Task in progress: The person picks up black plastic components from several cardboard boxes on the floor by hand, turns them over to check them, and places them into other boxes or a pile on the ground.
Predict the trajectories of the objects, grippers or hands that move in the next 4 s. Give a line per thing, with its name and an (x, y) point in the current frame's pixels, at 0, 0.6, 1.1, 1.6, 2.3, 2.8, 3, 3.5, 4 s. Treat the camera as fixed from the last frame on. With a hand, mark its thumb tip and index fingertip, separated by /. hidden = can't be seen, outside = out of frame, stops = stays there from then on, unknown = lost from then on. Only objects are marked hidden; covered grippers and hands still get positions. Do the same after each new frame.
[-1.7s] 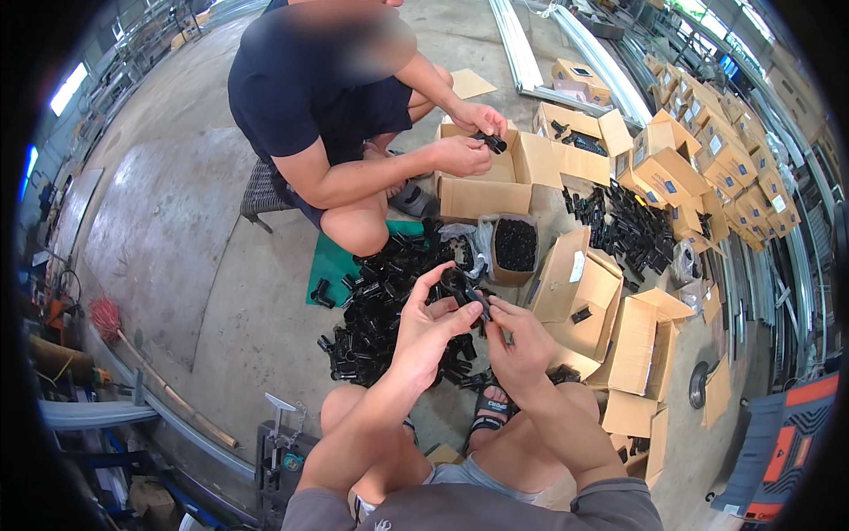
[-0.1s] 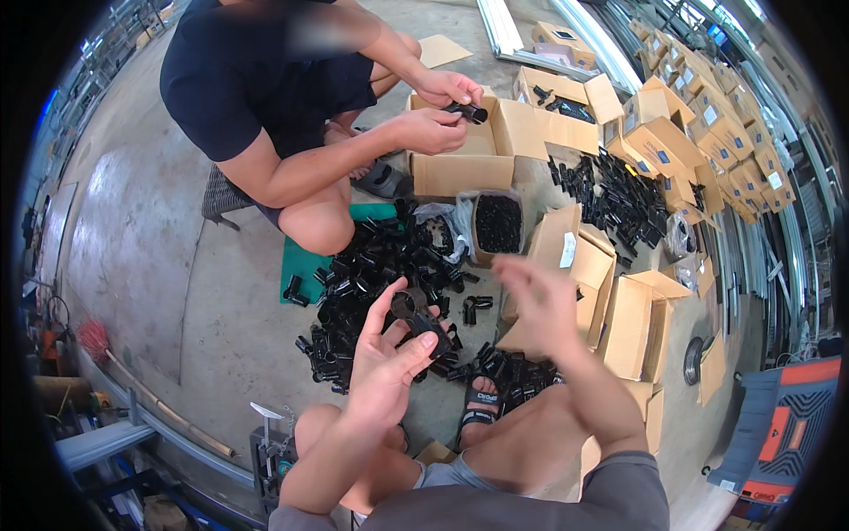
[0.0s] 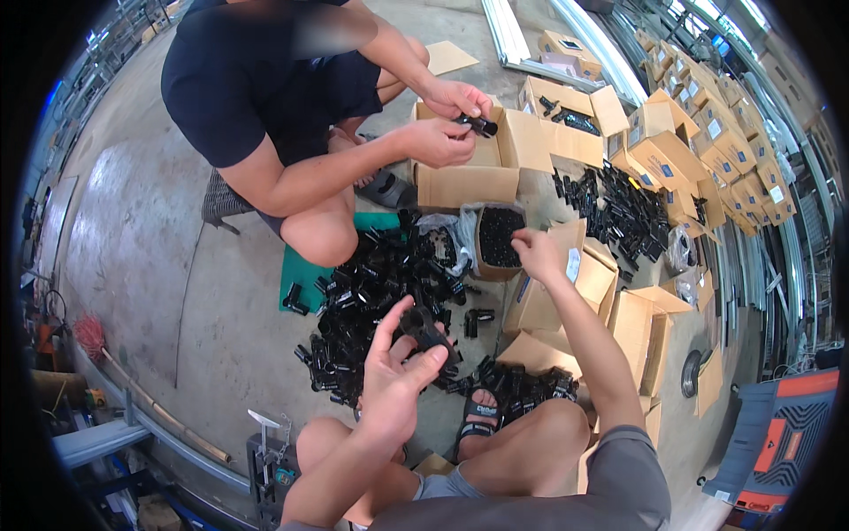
black T-shaped pipe connector: (427, 333) (432, 340) (431, 337) (450, 351) (448, 357) (441, 340) (441, 334) (459, 347) (470, 351)
left hand: (445, 352)/(409, 302) (445, 362)/(426, 306) (441, 354)/(414, 278) (437, 368)/(432, 290) (446, 378)/(435, 339) (446, 368)/(418, 346) (446, 369)/(417, 347) (455, 374)/(437, 352) (467, 377)/(451, 353)
right hand: (514, 240)/(514, 235) (488, 264)/(488, 259) (502, 235)/(501, 227) (457, 353)/(453, 343) (464, 374)/(452, 365) (496, 327)/(490, 313) (469, 335)/(462, 311) (479, 340)/(472, 304) (487, 339)/(479, 313)

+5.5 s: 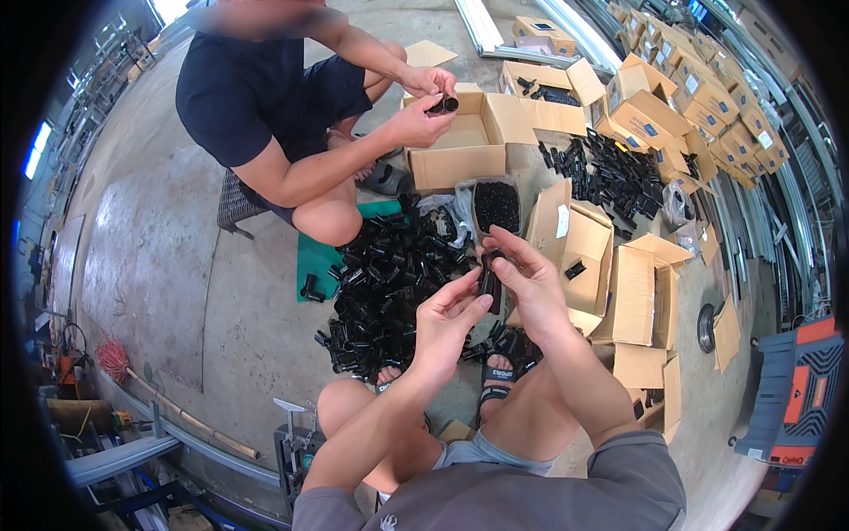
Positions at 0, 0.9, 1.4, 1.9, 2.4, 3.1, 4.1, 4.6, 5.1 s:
black T-shaped pipe connector: (491, 279) (491, 278) (478, 287) (475, 279) (479, 278) (482, 278) (489, 291) (514, 320) (516, 331)
left hand: (489, 302)/(478, 270) (491, 307)/(480, 272) (477, 309)/(465, 278) (472, 301)/(461, 274) (474, 303)/(465, 274) (483, 310)/(471, 280) (475, 324)/(474, 293) (493, 348)/(498, 317) (495, 356)/(503, 327)
right hand: (495, 262)/(493, 231) (496, 267)/(501, 237) (488, 271)/(490, 244) (482, 268)/(487, 242) (494, 265)/(495, 236) (485, 270)/(492, 245) (487, 318)/(499, 261) (571, 308)/(501, 298) (558, 285)/(512, 315)

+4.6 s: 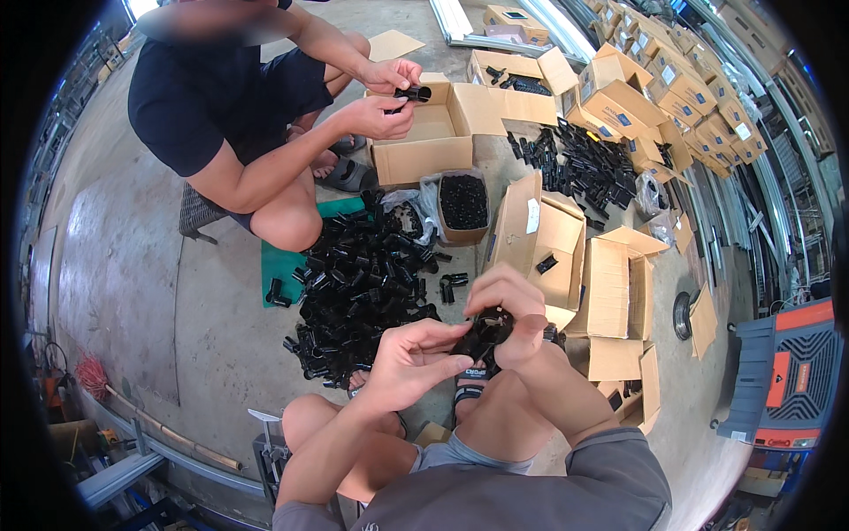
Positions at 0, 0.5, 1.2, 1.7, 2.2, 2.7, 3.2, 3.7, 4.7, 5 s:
black T-shaped pipe connector: (486, 333) (487, 344) (467, 323) (333, 258) (328, 268) (331, 264) (355, 247) (400, 263) (431, 267) (428, 273)
left hand: (464, 361)/(468, 328) (467, 369)/(474, 338) (456, 347)/(458, 316) (323, 279)/(328, 261) (318, 288)/(321, 271) (321, 283)/(325, 266) (348, 275)/(345, 250) (398, 297)/(382, 261) (430, 305)/(414, 269) (427, 301)/(412, 266)
right hand: (547, 326)/(471, 310) (533, 298)/(483, 326) (518, 272)/(457, 288) (440, 215)/(444, 215) (417, 236)/(415, 232) (421, 230)/(421, 227) (414, 225)/(402, 221) (426, 277)/(427, 261) (452, 275)/(453, 276) (450, 285)/(454, 273)

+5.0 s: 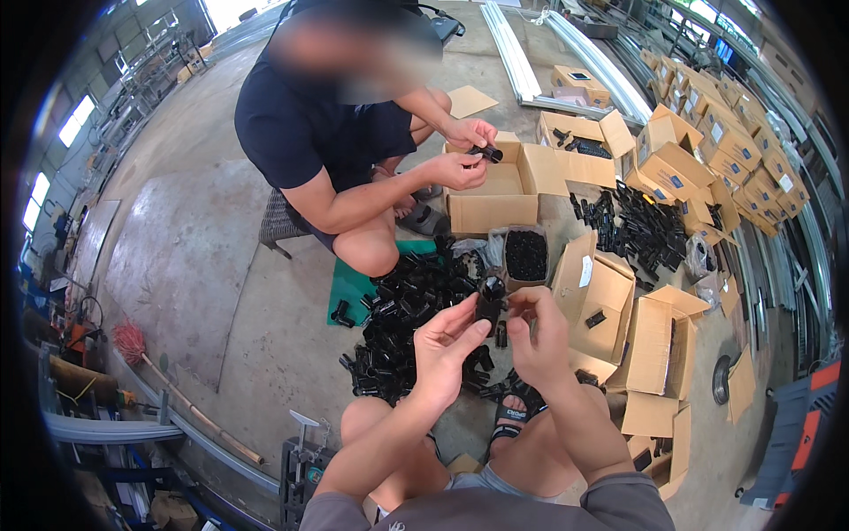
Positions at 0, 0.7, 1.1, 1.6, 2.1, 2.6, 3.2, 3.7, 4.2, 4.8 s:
black T-shaped pipe connector: (490, 303) (484, 300) (484, 298) (487, 300) (500, 306) (597, 389) hidden hidden hidden hidden
handful of black connector pieces: (658, 447) (658, 447) (658, 447) (658, 447) (658, 447) (658, 447) (658, 447) (670, 431) (665, 431) (659, 447)
left hand: (486, 326)/(477, 297) (480, 327)/(471, 298) (475, 326)/(467, 296) (465, 314)/(480, 295) (493, 334)/(487, 305) (505, 369)/(512, 334) (414, 324)/(415, 317) (329, 341)/(324, 321) (335, 355)/(330, 332) (353, 350)/(350, 326)
right hand: (506, 314)/(511, 305) (500, 317)/(507, 306) (497, 315)/(506, 307) (543, 283)/(525, 309) (497, 296)/(492, 286) (594, 386)/(606, 380) (648, 468)/(658, 462) (651, 454)/(678, 441) (648, 445)/(660, 436) (644, 462)/(660, 456)

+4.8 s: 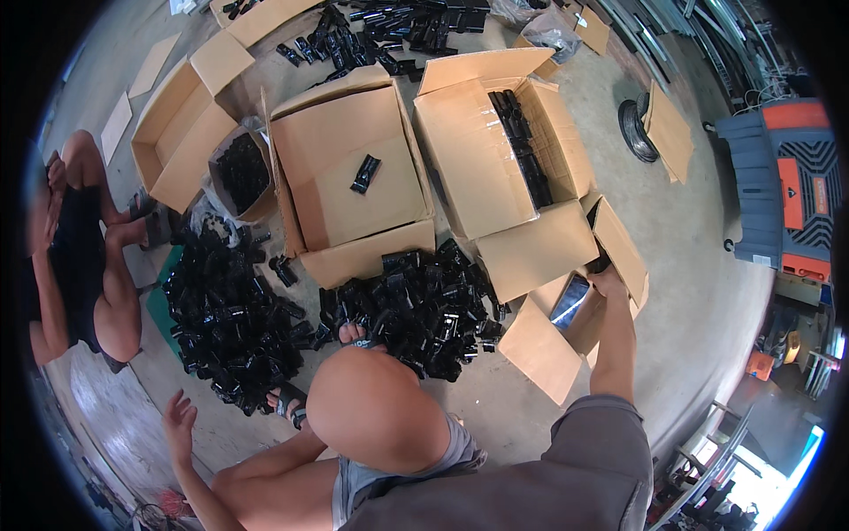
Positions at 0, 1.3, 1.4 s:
handful of black connector pieces: (598, 255) (386, 182) (386, 182)
left hand: (194, 407)/(181, 387) (215, 399)/(204, 369) (214, 399)/(204, 370)
right hand: (589, 278)/(608, 260) (548, 263)/(553, 258) (569, 272)/(571, 270)

